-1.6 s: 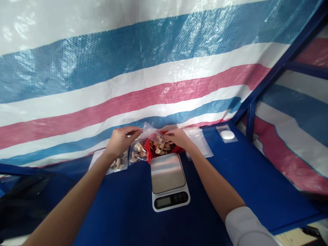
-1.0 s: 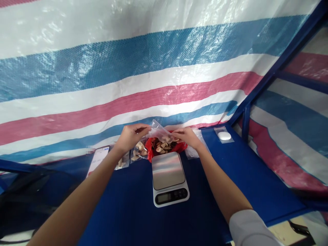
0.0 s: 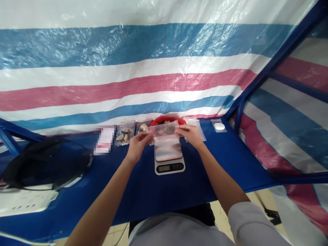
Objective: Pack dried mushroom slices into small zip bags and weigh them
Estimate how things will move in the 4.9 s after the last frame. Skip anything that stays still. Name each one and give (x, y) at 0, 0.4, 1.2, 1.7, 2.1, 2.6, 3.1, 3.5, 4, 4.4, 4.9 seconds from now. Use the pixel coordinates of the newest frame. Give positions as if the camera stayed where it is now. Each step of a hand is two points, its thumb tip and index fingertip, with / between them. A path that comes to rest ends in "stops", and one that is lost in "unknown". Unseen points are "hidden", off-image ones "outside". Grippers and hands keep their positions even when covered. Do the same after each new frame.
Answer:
clear zip bag: (165, 134) (161, 142) (170, 142) (183, 140) (194, 130) stops
left hand: (153, 134)/(151, 134) (164, 136)/(163, 132) (170, 135)/(167, 137) (182, 135)/(179, 136) (189, 133)/(190, 130) (197, 141)/(198, 138) (197, 142)/(198, 138) (196, 144)/(196, 139) (197, 143)/(195, 137) (190, 145)/(189, 140) (153, 150)/(152, 144)
right hand: (175, 129)/(175, 129) (170, 137)/(169, 135) (181, 135)/(180, 132) (194, 128)/(192, 130) (201, 119)/(200, 121) (197, 118)/(197, 120) (196, 124)/(193, 121) (190, 128)/(187, 124) (192, 126)/(187, 123) (197, 132)/(191, 127) (188, 146)/(186, 138)

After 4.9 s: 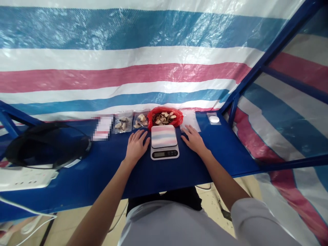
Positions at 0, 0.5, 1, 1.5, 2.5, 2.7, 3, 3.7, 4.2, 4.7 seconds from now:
clear zip bag for mushroom slices: (141, 120) (141, 120) (141, 120) (141, 120) (141, 120) (141, 120) (139, 118) (135, 120) (160, 133) (160, 136)
left hand: (148, 138)/(147, 133) (146, 140)/(145, 131) (146, 140)/(145, 131) (146, 140)/(144, 132) (141, 126)/(145, 119) (141, 125)/(145, 121) (141, 124)/(145, 120) (135, 124)/(133, 121) (152, 134)/(152, 131) (150, 134)/(150, 133)
right hand: (182, 136)/(181, 129) (180, 137)/(178, 129) (180, 137)/(178, 129) (180, 137)/(179, 130) (180, 132)/(179, 126) (180, 133)/(179, 127) (180, 132)/(178, 126) (180, 131)/(176, 126) (173, 128)/(170, 121) (169, 130)/(170, 127)

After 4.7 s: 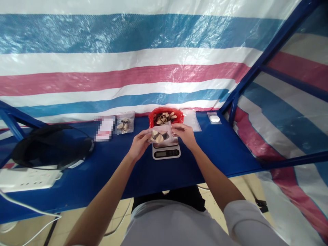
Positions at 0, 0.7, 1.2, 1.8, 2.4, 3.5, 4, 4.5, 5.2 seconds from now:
clear zip bag for mushroom slices: (162, 135) (162, 133) (160, 132) (157, 132) (155, 132) (155, 130) (154, 130) (155, 127) (154, 123)
left hand: (152, 134)/(152, 132) (161, 129)/(161, 129) (160, 127)/(160, 129) (157, 124)/(157, 129) (160, 123)/(157, 128) (158, 122)/(155, 128) (153, 123)/(152, 121) (157, 130)/(155, 117) (156, 130)/(154, 122)
right hand: (171, 129)/(171, 127) (164, 126)/(163, 124) (162, 126)/(162, 123) (160, 126)/(158, 127) (158, 126)/(158, 128) (160, 124)/(160, 126) (162, 123)/(162, 125) unknown

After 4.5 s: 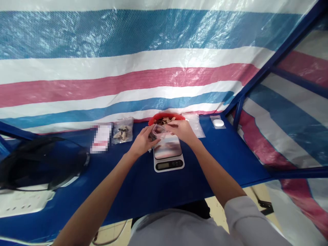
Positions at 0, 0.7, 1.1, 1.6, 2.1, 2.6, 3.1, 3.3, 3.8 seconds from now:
clear zip bag for mushroom slices: (156, 135) (156, 131) (158, 125) (160, 118) (153, 115) (154, 114) (160, 114) (164, 113) (164, 115)
left hand: (159, 139)/(156, 125) (158, 140)/(155, 129) (156, 131)/(152, 126) (157, 122)/(156, 117) (150, 116)/(150, 112) (154, 112)/(150, 109) (159, 106)/(157, 108) (163, 104)/(161, 108) (161, 106)/(158, 109)

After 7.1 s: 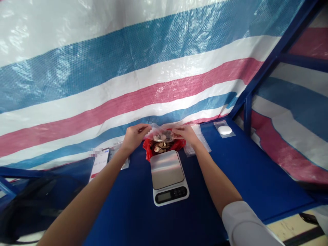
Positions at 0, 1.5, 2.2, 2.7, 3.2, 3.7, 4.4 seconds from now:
clear zip bag for mushroom slices: (160, 133) (157, 132) (158, 132) (159, 131) (160, 131) (150, 132) (146, 139)
left hand: (151, 128)/(151, 129) (146, 127)/(146, 128) (148, 130)/(148, 131) (149, 127)/(149, 128) (148, 128)/(148, 129) (139, 127)/(140, 128) (132, 135)/(133, 137)
right hand: (172, 130)/(171, 131) (169, 134)/(167, 135) (172, 132)/(170, 135) (171, 133)/(170, 132) (171, 132)/(170, 133) (161, 132)/(163, 136) (163, 132)/(162, 131)

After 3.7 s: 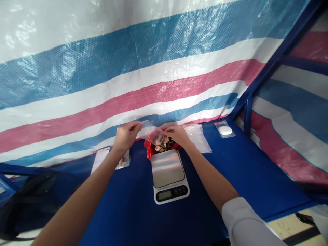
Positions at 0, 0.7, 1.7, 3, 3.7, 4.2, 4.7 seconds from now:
clear zip bag for mushroom slices: (151, 131) (147, 138) (163, 172) (198, 145) (196, 137) (193, 136) (195, 142)
left hand: (141, 125)/(141, 127) (134, 133)/(135, 135) (144, 169)/(143, 160) (191, 149)/(191, 147) (201, 157)/(200, 153) (202, 157)/(199, 151) (183, 159)/(184, 154)
right hand: (163, 131)/(164, 135) (164, 130)/(163, 130) (176, 161)/(176, 158) (204, 132)/(203, 129) (199, 126)/(196, 122) (194, 140)/(190, 134) (196, 142)/(191, 137)

